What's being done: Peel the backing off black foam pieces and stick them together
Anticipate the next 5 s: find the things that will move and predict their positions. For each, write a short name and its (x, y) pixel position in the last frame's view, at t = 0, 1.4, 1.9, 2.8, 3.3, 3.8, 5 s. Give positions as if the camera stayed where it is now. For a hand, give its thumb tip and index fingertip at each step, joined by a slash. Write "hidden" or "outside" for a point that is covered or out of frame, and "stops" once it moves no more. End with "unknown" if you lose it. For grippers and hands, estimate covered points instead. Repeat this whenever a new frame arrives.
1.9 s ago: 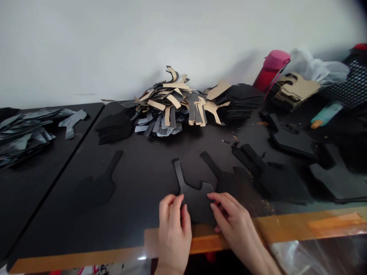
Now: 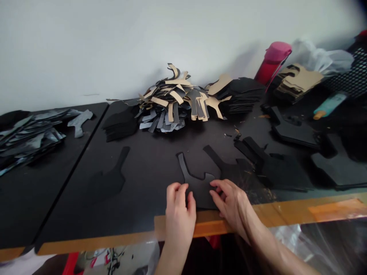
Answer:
gray adhesive cutout: (199, 189) (200, 186) (201, 187) (203, 188) (203, 188) (199, 196) (233, 194)
black foam piece: (199, 192) (199, 192) (199, 192) (199, 192) (199, 192) (199, 204) (237, 198)
left hand: (188, 193)/(189, 186) (191, 193)/(181, 186) (189, 194)/(185, 185) (189, 196)/(187, 183) (188, 196)/(186, 182) (183, 200)/(184, 194) (222, 202)/(209, 190)
right hand: (214, 190)/(210, 185) (212, 191)/(212, 182) (180, 158)/(179, 147) (182, 158)/(179, 155) (180, 157)/(179, 153) (180, 154)/(180, 148) (258, 182)/(249, 177)

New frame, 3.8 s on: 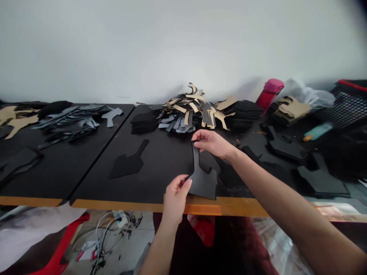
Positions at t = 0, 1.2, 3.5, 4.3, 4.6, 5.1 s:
gray adhesive cutout: (202, 180) (222, 182) (321, 179) stops
black foam piece: (202, 182) (230, 184) (321, 181) stops
black foam piece: (128, 163) (128, 163) (140, 174) (187, 175) (188, 175) (190, 176)
black foam piece: (232, 174) (232, 174) (206, 180) (221, 176) (218, 176) (217, 171)
left hand: (190, 179)/(190, 178) (220, 183)/(210, 179) (132, 169)/(135, 159) (189, 187)/(189, 178) (190, 185)/(187, 172) (190, 185)/(188, 176)
right hand: (193, 143)/(193, 140) (248, 174)/(242, 171) (212, 195)/(208, 178) (241, 182)/(235, 176) (233, 187)/(227, 176) (224, 132)/(225, 127)

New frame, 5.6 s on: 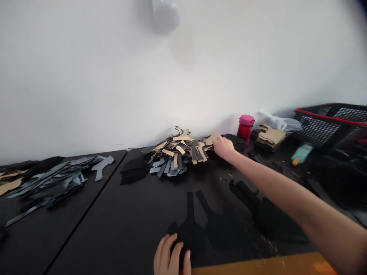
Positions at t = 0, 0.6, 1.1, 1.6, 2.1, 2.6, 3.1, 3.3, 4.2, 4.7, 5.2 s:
gray adhesive cutout: (213, 141) (230, 220) (242, 236) (243, 245) (261, 245) (301, 221) outside outside outside outside (190, 246)
tan backing paper: (212, 140) (230, 220) (243, 235) (243, 244) (245, 253) (220, 241) outside outside hidden hidden hidden
left hand: (184, 251)/(183, 245) (214, 233)/(212, 228) (240, 267)/(233, 252) outside (236, 262)/(236, 273) (205, 251)/(197, 257) outside outside outside outside/(216, 266) (174, 257)/(167, 245)
right hand: (214, 147)/(215, 145) (243, 201)/(239, 202) (255, 273)/(243, 265) outside/(249, 272) (271, 238)/(271, 243) (325, 209)/(327, 214) outside outside outside outside (205, 240)/(203, 239)

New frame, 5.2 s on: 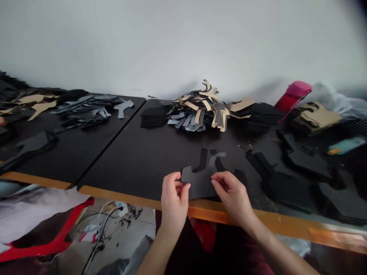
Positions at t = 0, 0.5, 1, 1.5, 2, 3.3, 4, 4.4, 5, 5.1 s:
right hand: (214, 181)/(212, 181) (211, 177)/(206, 177) (209, 174)/(204, 174) stops

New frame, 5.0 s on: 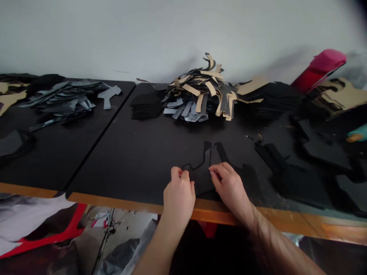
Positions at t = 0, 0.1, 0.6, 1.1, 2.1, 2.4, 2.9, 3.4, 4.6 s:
black foam piece: (200, 176) (200, 176) (200, 176) (200, 176) (200, 176) (200, 176) (200, 176) (200, 176) (207, 185)
gray adhesive cutout: (200, 177) (201, 178) (200, 181) (199, 180) (199, 180) (203, 185) (203, 170) (204, 171) (209, 188)
left hand: (189, 183)/(188, 177) (190, 182)/(188, 177) (185, 182)/(188, 175) (187, 186)/(187, 176) (188, 186)/(190, 180) (198, 191)/(200, 185) (207, 181)/(206, 177) (208, 179)/(210, 167) (194, 176)/(191, 170)
right hand: (215, 172)/(209, 171) (215, 172)/(209, 171) (215, 172)/(210, 171) (211, 176)/(209, 174) (214, 149)/(212, 147) (210, 152)/(208, 143) (207, 147)/(205, 143) (206, 146)/(206, 145) (223, 147)/(221, 144)

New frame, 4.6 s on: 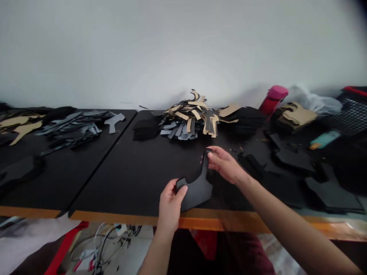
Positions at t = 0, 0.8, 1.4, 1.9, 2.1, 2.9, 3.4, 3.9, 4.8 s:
black foam piece: (196, 190) (256, 183) (333, 192) (344, 197) stops
black foam piece: (234, 195) (234, 195) (234, 195) (234, 186) (232, 181) stops
gray adhesive cutout: (196, 190) (260, 182) (334, 192) (344, 196) stops
gray adhesive cutout: hidden hidden hidden hidden (215, 123) (224, 155) (209, 183) (216, 187) (233, 193)
tan backing paper: hidden hidden hidden hidden (215, 123) (224, 156) (209, 184) (215, 189) (207, 192)
left hand: (186, 184)/(184, 180) (232, 195)/(215, 177) (210, 188)/(211, 183) (226, 196)/(227, 186) (224, 195)/(226, 186) (227, 182)/(213, 166) (211, 192)/(205, 184) (218, 205)/(215, 200) (197, 190)/(193, 191)
right hand: (206, 158)/(207, 157) (265, 171)/(261, 174) (345, 182)/(345, 179) (246, 160)/(243, 156) (217, 137)/(214, 126) (234, 131)/(231, 135) (221, 204)/(217, 194) (228, 210)/(223, 200) (246, 183)/(243, 187)

